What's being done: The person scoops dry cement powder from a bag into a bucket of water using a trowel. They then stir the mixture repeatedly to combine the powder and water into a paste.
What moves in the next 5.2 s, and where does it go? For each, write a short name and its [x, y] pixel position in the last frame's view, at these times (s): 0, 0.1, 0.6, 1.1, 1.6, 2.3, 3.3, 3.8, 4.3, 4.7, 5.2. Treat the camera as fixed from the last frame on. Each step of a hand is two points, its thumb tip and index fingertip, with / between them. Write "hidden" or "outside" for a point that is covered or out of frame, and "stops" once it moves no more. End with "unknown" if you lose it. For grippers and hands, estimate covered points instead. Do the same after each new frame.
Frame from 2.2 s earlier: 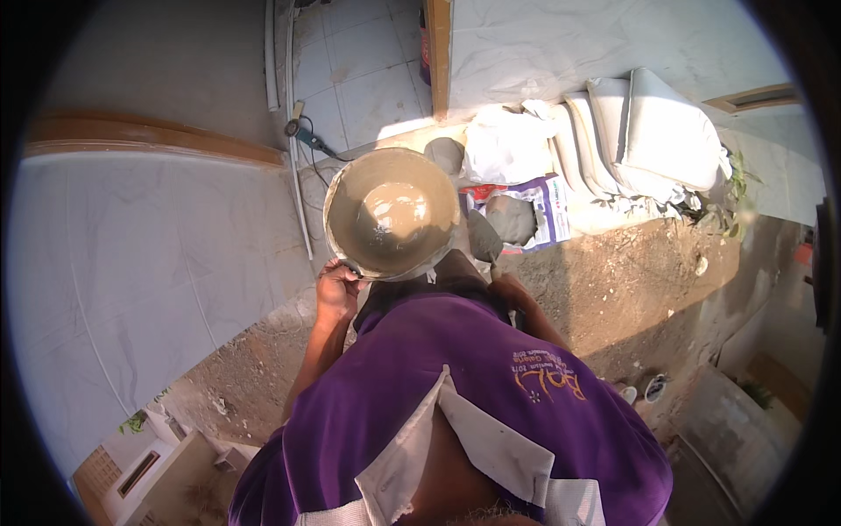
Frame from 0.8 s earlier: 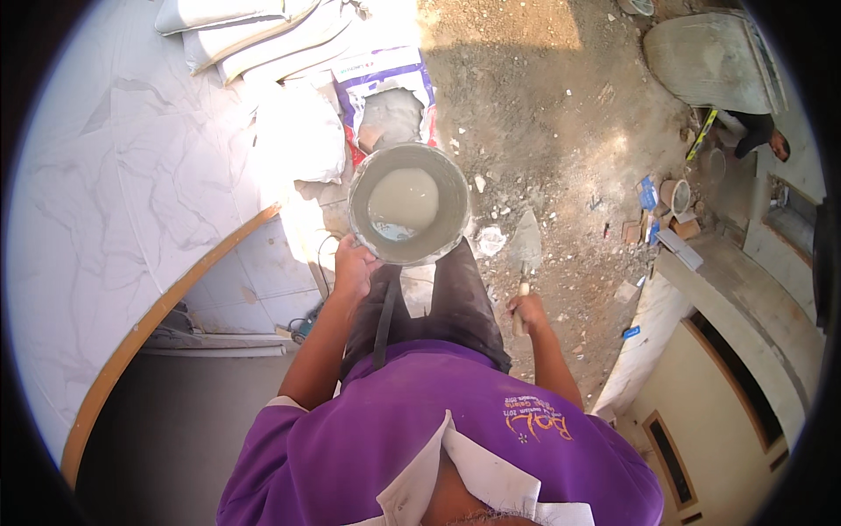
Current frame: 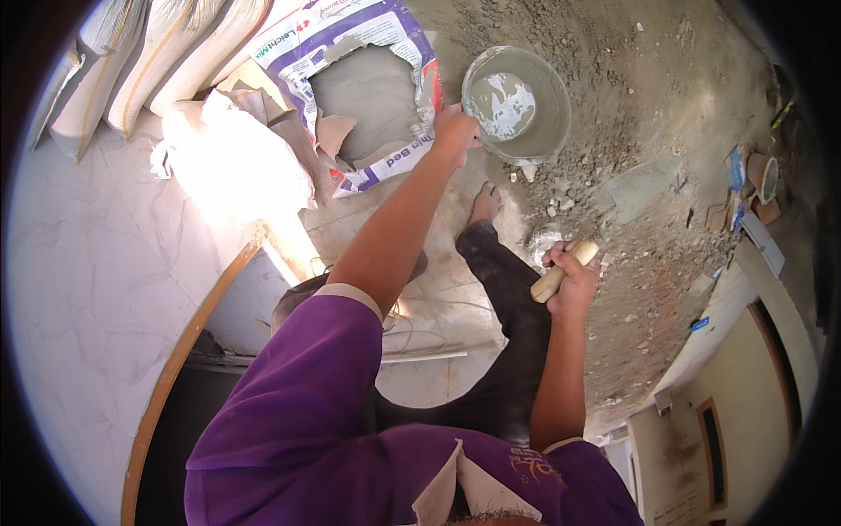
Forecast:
grey plastic bucket: [515, 105] [516, 100] [520, 89] stops
trowel with wooden handle: [612, 214] [615, 204] [665, 216] [683, 194] [647, 137] [618, 132] [400, 75] [418, 68] [419, 65] [402, 77] [383, 88]
left hand: [479, 126]/[478, 110] [483, 125]/[483, 108] [469, 109]/[473, 90] [476, 65]/[447, 62] [314, 77]/[313, 29] [308, 54]/[305, 55] [322, 67]/[310, 62] [316, 82]/[307, 88] [320, 78]/[309, 84] [318, 76]/[309, 83] [318, 70]/[312, 76]
right hand: [558, 252]/[570, 248] [561, 243]/[573, 237] [613, 238]/[625, 229] [624, 208]/[636, 207] [593, 189]/[605, 191] [570, 191]/[584, 190] [401, 114]/[409, 103] [411, 85]/[418, 80] [413, 86]/[425, 79] [399, 89]/[411, 84] [375, 101]/[383, 97]

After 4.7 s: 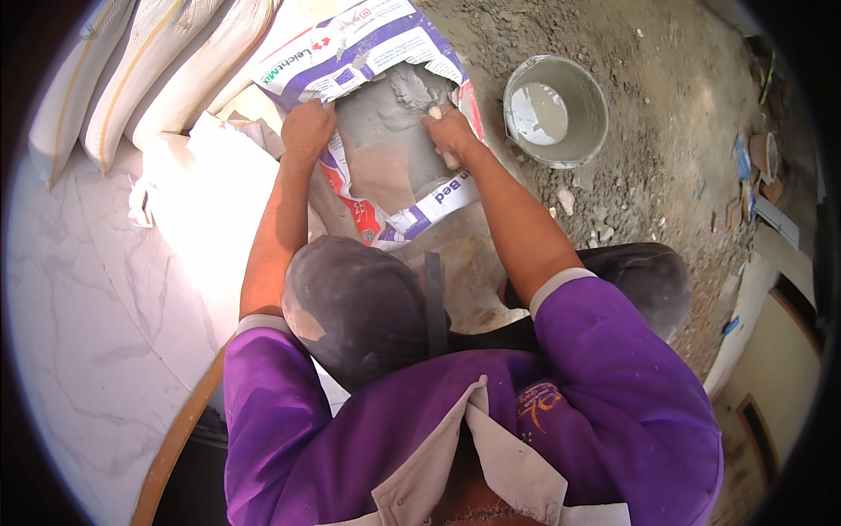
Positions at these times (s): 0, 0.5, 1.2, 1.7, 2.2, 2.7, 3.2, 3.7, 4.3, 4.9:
trowel with wooden handle: [426, 107] [404, 121] [428, 123] [588, 148] [585, 141] [603, 115] [429, 92] [363, 95] [355, 115] [397, 130]
left hand: [331, 103]/[319, 115] [331, 95]/[323, 106] [330, 87]/[322, 102] [323, 94]/[315, 104] [320, 97]/[311, 106] [320, 115]/[309, 115] [318, 104]/[304, 83] [290, 92]/[246, 95] [271, 78]/[263, 72] [346, 121]/[317, 77]
right hand: [424, 120]/[434, 115] [397, 135]/[404, 132] [448, 143]/[452, 147] [612, 177]/[615, 183] [589, 163]/[590, 167] [613, 152]/[623, 143] [440, 115]/[453, 109] [363, 102]/[372, 92] [353, 122]/[362, 115] [410, 147]/[415, 143]

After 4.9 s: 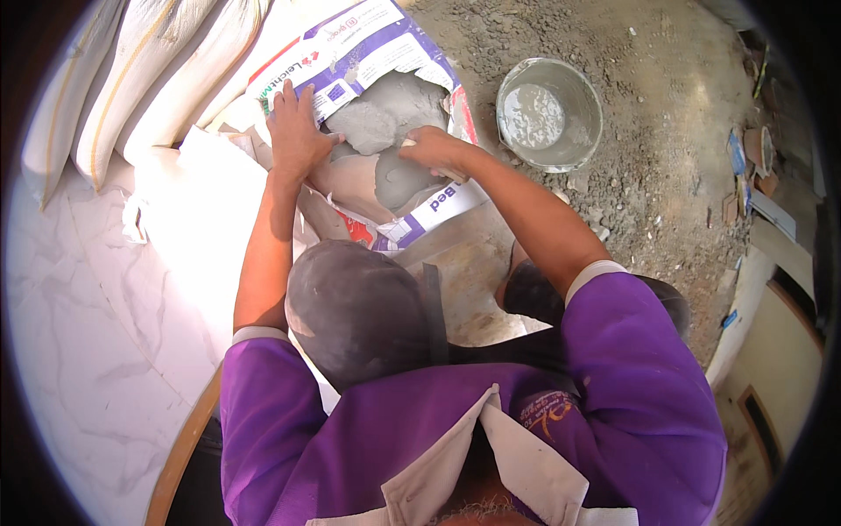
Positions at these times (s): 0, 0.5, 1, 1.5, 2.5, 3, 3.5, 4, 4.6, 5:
trowel with wooden handle: [389, 137] [483, 156] [576, 141] [573, 136] [485, 117] [390, 106] [363, 165] [389, 144] [390, 127] [445, 141]
left hand: [337, 130]/[306, 86] [311, 116]/[295, 91] [222, 106]/[190, 97] [226, 133]/[210, 124] [322, 131]/[263, 106] [304, 126]/[271, 99] [308, 127]/[270, 111] [311, 132]/[283, 112] [306, 129]/[285, 94] [298, 136]/[284, 100]
right hand: [402, 155]/[407, 149] [516, 180]/[518, 180] [587, 157]/[591, 167] [586, 152]/[595, 156] [517, 140]/[526, 133] [386, 122]/[396, 119] [362, 178]/[368, 167] [404, 154]/[413, 161] [405, 135]/[416, 137] [476, 148]/[478, 153]

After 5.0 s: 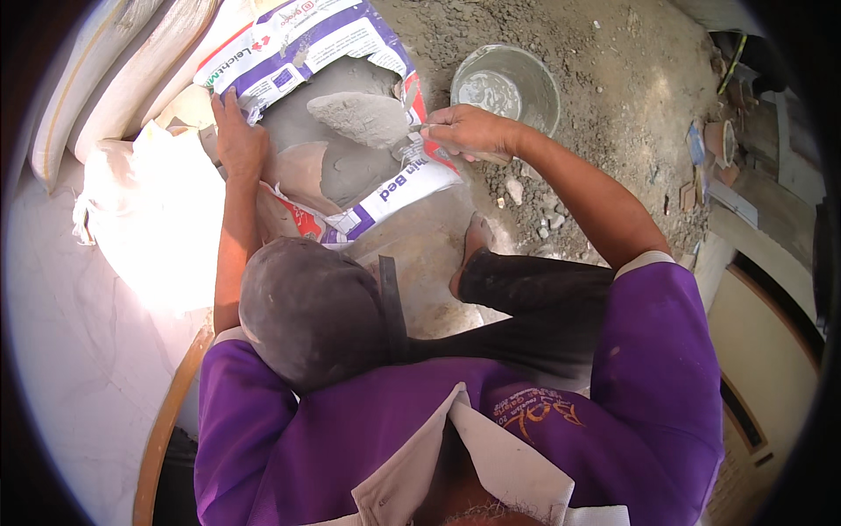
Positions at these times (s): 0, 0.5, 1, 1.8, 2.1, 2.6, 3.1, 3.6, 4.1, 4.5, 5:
trowel with wooden handle: [397, 128] [544, 129] [537, 127] [527, 116] [545, 108] [391, 105] [297, 101] [308, 140] [362, 120] [521, 126] [536, 124]
right hand: [429, 134]/[431, 140] [560, 144]/[559, 154] [548, 142]/[549, 150] [542, 132]/[550, 132] [555, 131]/[561, 127] [427, 123]/[431, 118] [296, 101]/[307, 100] [310, 145]/[322, 154] [383, 122]/[398, 137] [558, 137]/[554, 151] [551, 139]/[553, 151]

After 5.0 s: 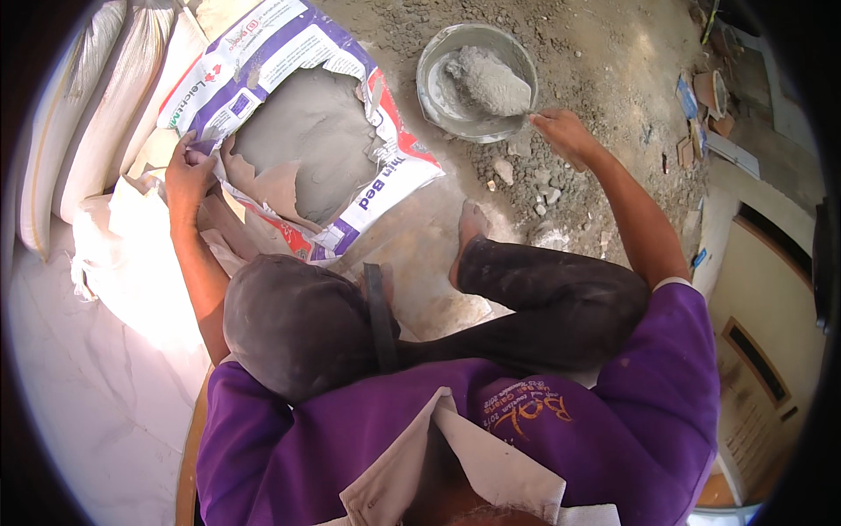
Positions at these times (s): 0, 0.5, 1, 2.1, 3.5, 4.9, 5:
trowel with wooden handle: [515, 101] [532, 76] [355, 100] [307, 152] [510, 100] [502, 95] [506, 103]
left hand: [209, 156]/[194, 132] [211, 158]/[196, 136] [221, 157]/[194, 144] [219, 160]/[197, 143] [211, 170]/[193, 144] [423, 99]/[416, 100] [427, 99]/[424, 100]
right hand: [533, 115]/[537, 126] [550, 103]/[557, 100] [383, 115]/[395, 106] [317, 154]/[326, 159] [528, 110]/[531, 110] [521, 124]/[517, 120] [525, 127]/[524, 125]

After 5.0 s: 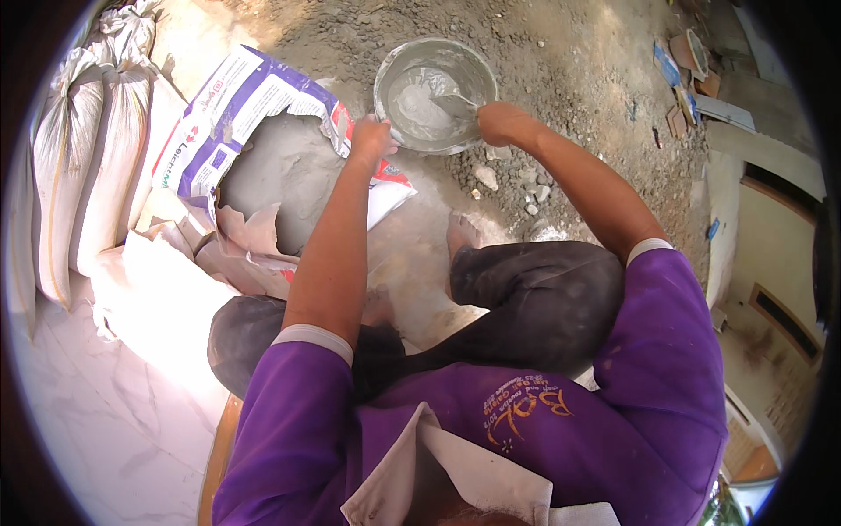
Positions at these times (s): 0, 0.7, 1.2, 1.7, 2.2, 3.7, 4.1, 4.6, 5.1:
grey plastic bucket: [436, 96] [441, 91] [444, 101] [446, 95] [441, 90] [444, 89] [451, 87] [452, 88] [459, 91]
trowel with wooden handle: [467, 109] [472, 69] [472, 134] [460, 98] [438, 96] [453, 111] [448, 128] [456, 107] [474, 85]
left hand: [389, 122]/[388, 123] [401, 113]/[399, 113] [405, 119]/[396, 116] [406, 117]/[400, 118] [394, 109]/[390, 108] [393, 113]/[390, 112] [398, 108]/[395, 108] [404, 105]/[398, 101] [403, 105]/[402, 104]
right hand: [490, 129]/[489, 127] [494, 88]/[494, 85] [480, 148]/[479, 149] [481, 119]/[479, 115] [465, 119]/[462, 118] [476, 135]/[476, 132] [481, 149]/[478, 145] [477, 134]/[475, 133] [489, 118]/[489, 112]

